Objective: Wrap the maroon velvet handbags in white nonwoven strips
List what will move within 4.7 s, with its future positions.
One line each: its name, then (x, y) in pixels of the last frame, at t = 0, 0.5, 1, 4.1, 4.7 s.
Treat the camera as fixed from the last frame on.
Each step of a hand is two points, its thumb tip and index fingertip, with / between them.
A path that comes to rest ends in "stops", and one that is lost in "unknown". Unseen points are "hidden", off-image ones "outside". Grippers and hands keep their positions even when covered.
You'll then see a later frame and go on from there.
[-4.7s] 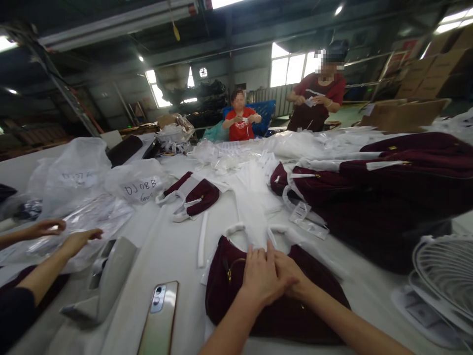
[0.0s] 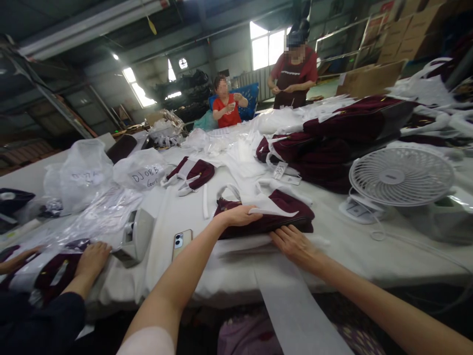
maroon velvet handbag: (265, 216) (262, 212) (260, 218) (250, 215) (258, 213)
white nonwoven strip: (279, 276) (277, 262) (270, 235) (260, 206) (263, 221)

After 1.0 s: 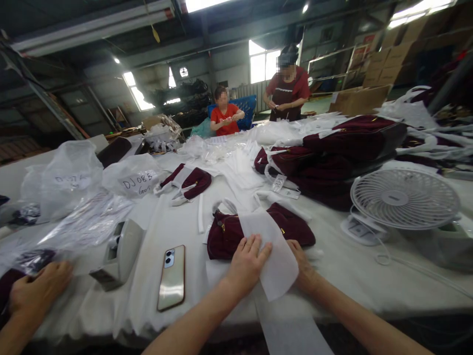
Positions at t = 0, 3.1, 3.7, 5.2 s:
maroon velvet handbag: (259, 237) (248, 231) (256, 230) (256, 236)
white nonwoven strip: (270, 256) (258, 222) (262, 240) (265, 267)
left hand: (261, 257)/(270, 243) (259, 239)/(265, 236) (259, 253)/(269, 243) (250, 261)/(263, 253)

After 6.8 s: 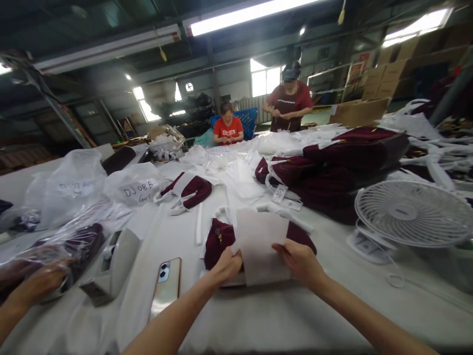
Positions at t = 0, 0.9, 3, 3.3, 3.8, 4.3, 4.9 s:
white nonwoven strip: (261, 247) (255, 234) (262, 259) (261, 261) (263, 261) (257, 248) (259, 251)
left hand: (245, 244)/(251, 252) (218, 189)/(231, 192) (267, 310)/(283, 302) (268, 313)/(284, 304) (268, 316)/(287, 304) (271, 336)/(285, 301) (267, 294)/(263, 250)
right hand: (275, 245)/(279, 254) (254, 251)/(247, 234) unknown

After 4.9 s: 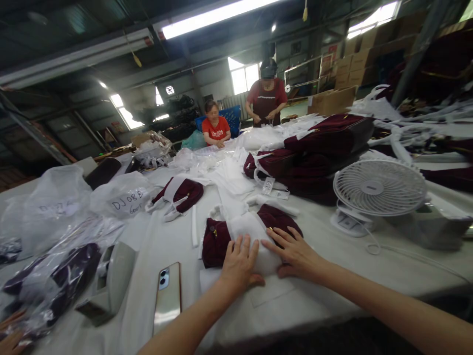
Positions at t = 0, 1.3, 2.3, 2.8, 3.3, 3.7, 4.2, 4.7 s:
maroon velvet handbag: (250, 238) (242, 224) (238, 227) (241, 226) (246, 217) (246, 213) stops
white nonwoven strip: (253, 242) (247, 221) (248, 220) (249, 219) (245, 212) (244, 208) stops
left hand: (264, 280)/(256, 240) (237, 233)/(241, 213) (238, 228)/(242, 216) (239, 227)/(242, 214) (240, 222)/(239, 205) (240, 218)/(238, 201) (240, 215)/(239, 199) (242, 215)/(238, 198)
right hand: (280, 265)/(261, 241) (259, 224)/(248, 208) (434, 201)/(447, 210) outside unknown

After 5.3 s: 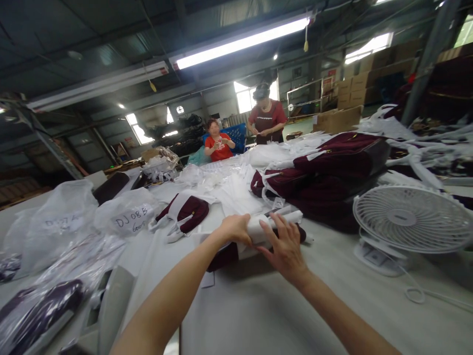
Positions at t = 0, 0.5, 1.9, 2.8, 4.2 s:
left hand: (254, 247)/(249, 224) (242, 254)/(244, 224) unknown
right hand: (260, 242)/(257, 223) (260, 241)/(245, 216) outside (347, 307)/(346, 302) (245, 250)/(250, 255)

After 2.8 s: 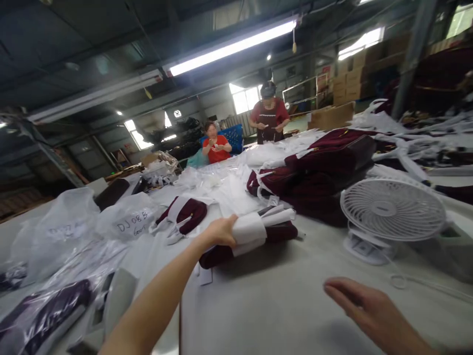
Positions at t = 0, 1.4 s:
right hand: (330, 292)/(332, 289) (239, 246)/(245, 250)

